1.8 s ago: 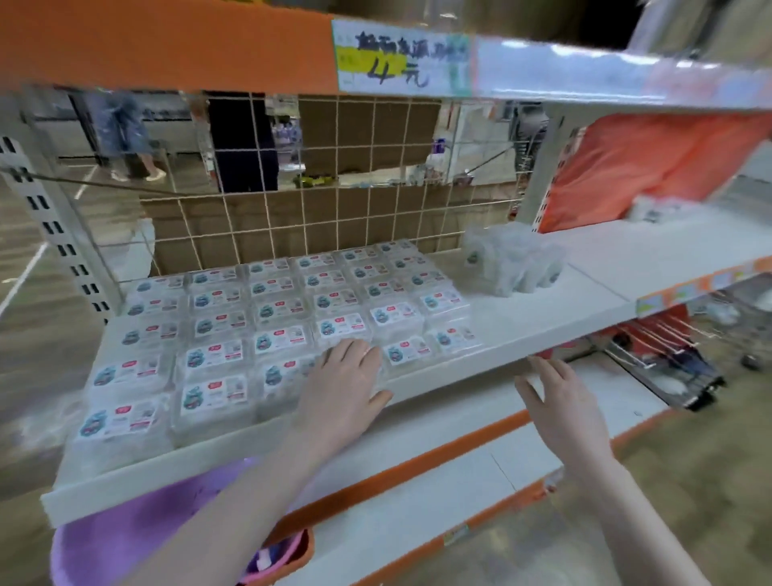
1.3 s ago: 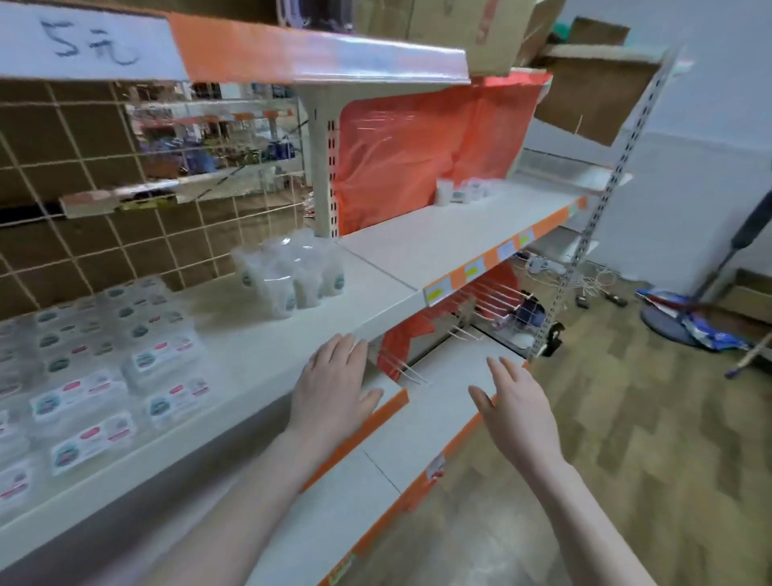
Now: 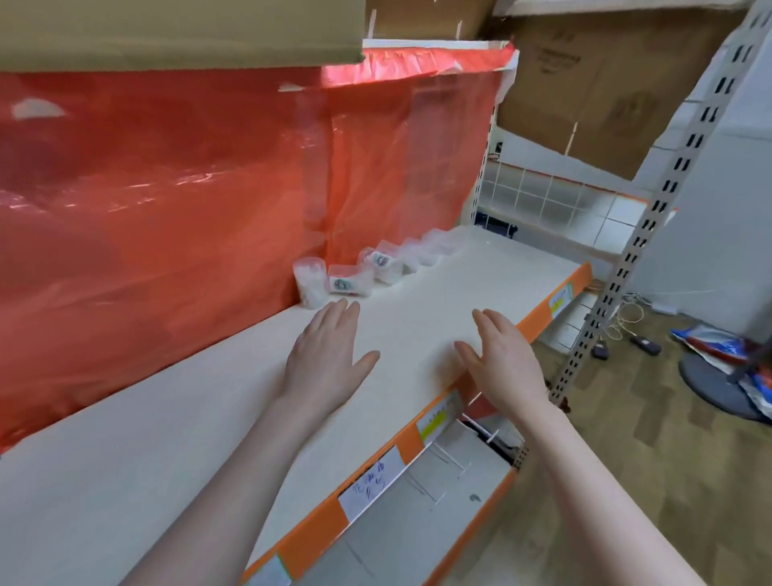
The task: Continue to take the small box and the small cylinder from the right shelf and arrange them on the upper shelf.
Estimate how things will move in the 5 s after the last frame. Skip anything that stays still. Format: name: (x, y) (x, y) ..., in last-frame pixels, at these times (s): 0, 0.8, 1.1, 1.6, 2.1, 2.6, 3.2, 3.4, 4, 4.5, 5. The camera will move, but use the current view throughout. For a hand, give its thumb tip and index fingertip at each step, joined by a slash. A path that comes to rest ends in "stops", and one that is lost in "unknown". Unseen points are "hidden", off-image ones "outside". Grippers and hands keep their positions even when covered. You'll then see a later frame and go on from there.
small clear plastic box: (442, 242) (442, 242) (436, 239) (475, 245) (496, 252) (490, 254) (394, 368) (293, 548) hidden hidden hidden
small clear plastic box: (420, 251) (420, 251) (420, 251) (425, 256) (447, 264) (458, 277) (309, 459) outside hidden hidden hidden
left hand: (377, 343)/(354, 294) (437, 264)/(409, 239) (439, 256)/(418, 230) (424, 258)/(429, 235) (458, 264)/(446, 253) (475, 277)/(457, 264) (359, 462)/(296, 422) outside unknown
right hand: (461, 343)/(478, 317) (455, 239)/(455, 234) (448, 248)/(445, 240) (490, 256)/(488, 246) (510, 262)/(509, 252) (501, 259)/(494, 246) (411, 382)/(391, 345) (331, 565)/(294, 514) unknown

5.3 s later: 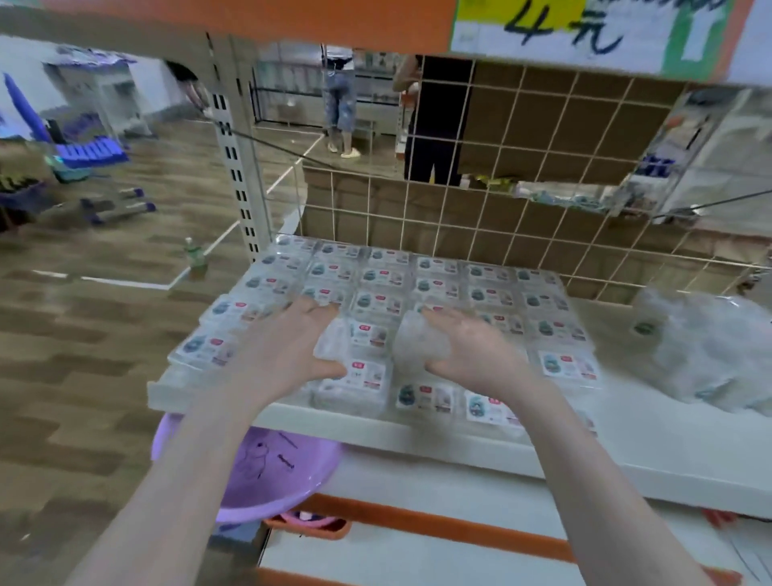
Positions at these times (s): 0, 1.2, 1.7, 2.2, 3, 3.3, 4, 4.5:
small clear plastic box: (417, 341) (447, 308) (445, 332) (440, 331) (450, 342) (448, 341) (423, 385) (416, 387)
small clear plastic box: (332, 341) (338, 332) (343, 335) (336, 340) (335, 344) (336, 345) (347, 331) (359, 337)
left hand: (351, 367)/(338, 297) (359, 357)/(347, 297) (365, 358)/(351, 298) (358, 365)/(344, 297) (357, 370)/(342, 303) (359, 371)/(344, 307) (364, 358)/(357, 295) (369, 367)/(369, 303)
right hand: (426, 363)/(420, 307) (443, 321)/(452, 284) (425, 352)/(457, 321) (455, 360)/(421, 300) (461, 354)/(426, 310) (456, 357)/(432, 313) (433, 421)/(433, 370) (428, 432)/(438, 371)

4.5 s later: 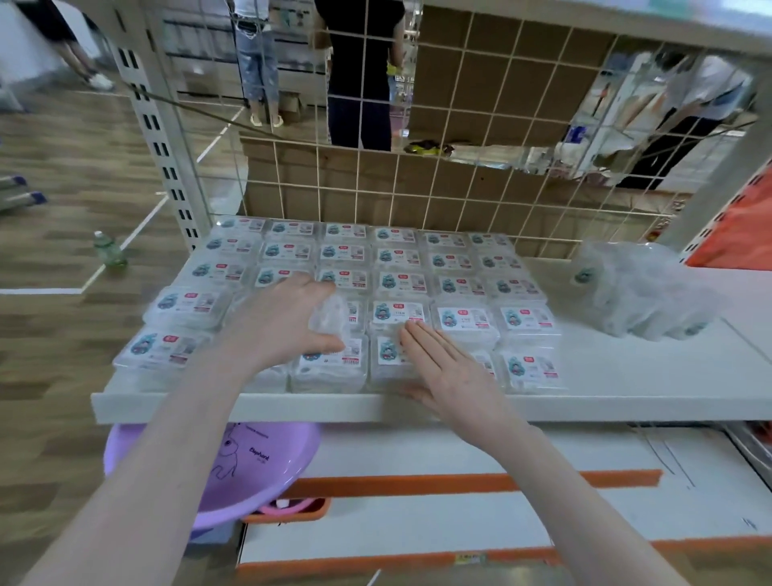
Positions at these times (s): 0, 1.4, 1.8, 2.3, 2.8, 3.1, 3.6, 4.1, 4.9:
small clear plastic box: (329, 314) (514, 304) (503, 299) (499, 295) (498, 295) (505, 299) (512, 302) (510, 308) (528, 361)
left hand: (345, 343)/(335, 278) (488, 315)/(474, 285) (485, 277)/(476, 265) (474, 306)/(461, 266) (463, 326)/(471, 270) (494, 322)/(440, 293) (489, 322)/(457, 276) (461, 328)/(486, 281) (499, 386)/(474, 332)
right hand: (410, 397)/(413, 337) (532, 342)/(532, 312) (528, 345)/(531, 313) (528, 344)/(533, 311) (530, 344)/(533, 311) (530, 345)/(531, 313) (547, 325)/(530, 312) (555, 319)/(531, 313) (566, 361)/(577, 338)

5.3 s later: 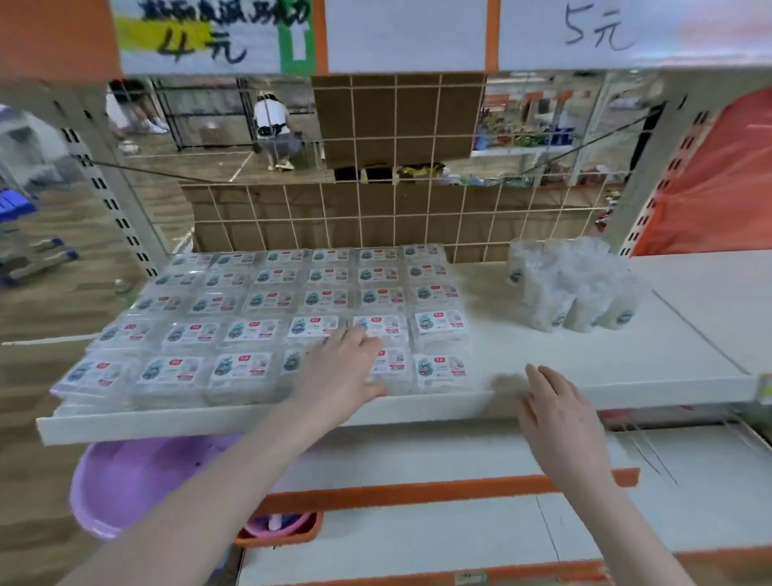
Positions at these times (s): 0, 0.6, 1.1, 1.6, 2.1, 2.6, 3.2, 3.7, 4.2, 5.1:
left hand: (394, 379)/(383, 334) (544, 390)/(542, 350) outside outside outside outside outside outside outside outside
right hand: (524, 402)/(533, 373) (721, 460)/(745, 439) outside outside outside outside outside outside outside outside

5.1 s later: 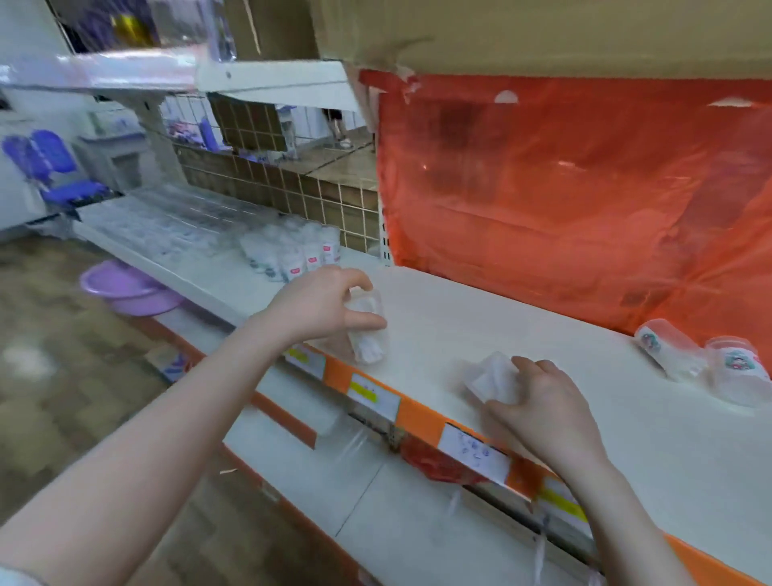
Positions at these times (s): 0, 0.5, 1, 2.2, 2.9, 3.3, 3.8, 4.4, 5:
small clear plastic cylinder: (365, 327) (208, 296) (232, 277) (235, 279) (241, 271) stops
small clear plastic box: (495, 379) (323, 336) (286, 291) (263, 304) (257, 299) (256, 298) (251, 300) (230, 295) (170, 258)
left hand: (386, 322)/(371, 292) (205, 295)/(208, 262) (235, 257)/(217, 247) (216, 265)/(245, 254) (226, 261)/(246, 244) (225, 255)/(247, 243) (224, 256)/(245, 242) (206, 251)/(221, 232) (134, 235)/(148, 218)
right hand: (490, 393)/(504, 372) (314, 351)/(334, 328) (279, 301)/(297, 280) (251, 315)/(272, 302) (248, 309)/(263, 300) (245, 306)/(267, 295) (240, 307)/(260, 298) (213, 299)/(244, 289) (159, 263)/(184, 237)

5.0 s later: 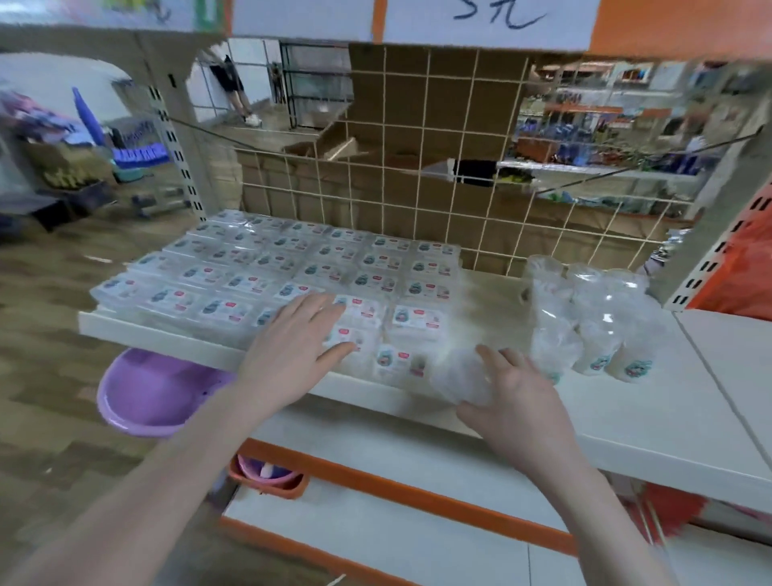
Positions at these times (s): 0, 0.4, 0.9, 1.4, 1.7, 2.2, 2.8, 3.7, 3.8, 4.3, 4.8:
small clear plastic box: (462, 376) (388, 359) (393, 337) (411, 353) (420, 365) (409, 373) (404, 373) (402, 364) (400, 358) (392, 351) (392, 351)
left hand: (351, 340)/(343, 300) (314, 324)/(320, 295) (313, 324)/(321, 297) (312, 324)/(319, 299) (313, 326)/(320, 300) (312, 325)/(320, 299) (311, 325)/(319, 298) (312, 323)/(320, 296) (313, 322)/(321, 295) (326, 322)/(330, 293) (596, 450)/(576, 388)
right hand: (456, 392)/(470, 333) (384, 375)/(404, 333) (383, 353)/(401, 301) (407, 373)/(442, 321) (417, 388)/(455, 335) (390, 404)/(447, 369) (414, 403)/(400, 335) (391, 386)/(430, 360) (389, 378)/(427, 359) (392, 373)/(429, 350) outside

